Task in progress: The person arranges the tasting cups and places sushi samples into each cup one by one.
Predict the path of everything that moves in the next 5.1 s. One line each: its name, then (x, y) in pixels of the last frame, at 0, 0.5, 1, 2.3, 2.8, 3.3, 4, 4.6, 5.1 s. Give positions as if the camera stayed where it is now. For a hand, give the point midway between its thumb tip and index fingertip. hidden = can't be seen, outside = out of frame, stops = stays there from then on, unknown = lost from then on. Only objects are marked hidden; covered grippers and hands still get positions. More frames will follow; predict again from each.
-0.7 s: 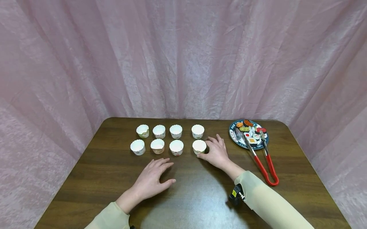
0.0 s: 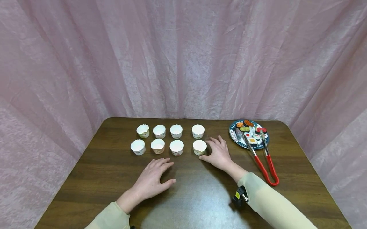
metal tongs with red handles: (261, 157) (261, 157) (261, 157) (261, 157) (259, 156) (259, 157) (260, 156) (267, 151) (271, 154)
left hand: (173, 171) (175, 168) (171, 160) (137, 126) (141, 130) stops
right hand: (201, 149) (211, 147) (226, 150) (260, 155) (258, 158) (259, 161) (260, 162) (269, 156) (276, 163)

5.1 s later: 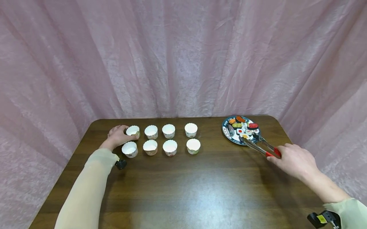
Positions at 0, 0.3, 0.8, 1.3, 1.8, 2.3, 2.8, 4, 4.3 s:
metal tongs with red handles: (267, 150) (266, 150) (263, 148) (263, 148) (262, 148) (264, 147) (267, 145) (218, 119) (204, 116)
square sushi roll with orange center: (245, 137) (245, 137) (245, 137) (245, 137) (245, 137) (245, 135) (245, 133) (192, 118) (180, 116)
right hand: (270, 158) (268, 158) (264, 155) (262, 154) (264, 154) (267, 153) (271, 150) (221, 120) (206, 116)

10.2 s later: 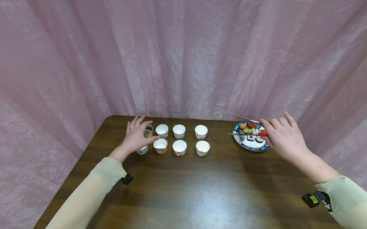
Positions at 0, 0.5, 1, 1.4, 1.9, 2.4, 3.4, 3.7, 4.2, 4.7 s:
metal tongs with red handles: (258, 128) (271, 129) (280, 132) (290, 132) (294, 132) (292, 132) (292, 129) (283, 123) (262, 121) (242, 119)
red tuna nigiri sushi: (264, 132) (264, 132) (264, 132) (264, 132) (264, 132) (264, 132) (262, 128) (253, 122) (233, 122) (213, 121)
right hand: (259, 128) (273, 130) (283, 134) (296, 133) (299, 131) (297, 131) (297, 131) (288, 124) (266, 121) (245, 118)

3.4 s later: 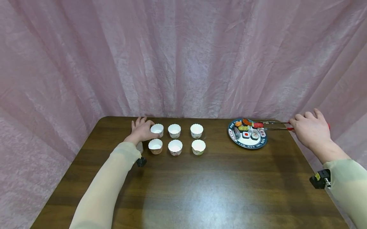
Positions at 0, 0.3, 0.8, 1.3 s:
metal tongs with red handles: (286, 126) (278, 120) (257, 118) (237, 117)
red tuna nigiri sushi: (257, 125) (248, 120) (229, 120) (209, 120)
right hand: (291, 128) (283, 121) (261, 119) (240, 116)

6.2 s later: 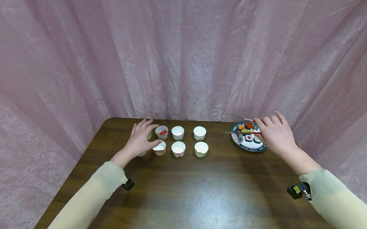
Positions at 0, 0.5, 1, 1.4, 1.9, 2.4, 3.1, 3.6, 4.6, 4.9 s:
metal tongs with red handles: (252, 127) (267, 133) (279, 138) (284, 140) (287, 141) (287, 139) (286, 139) (285, 139) (286, 137) (283, 133)
round sushi roll with pale center: (257, 140) (257, 140) (257, 140) (257, 140) (257, 140) (257, 140) (258, 139) (258, 139) (258, 135) (254, 131)
left hand: (159, 133) (169, 133) (175, 130) stops
right hand: (253, 127) (269, 133) (281, 139) (287, 142) (290, 142) (290, 140) (286, 140) (286, 142) (287, 138) (284, 135)

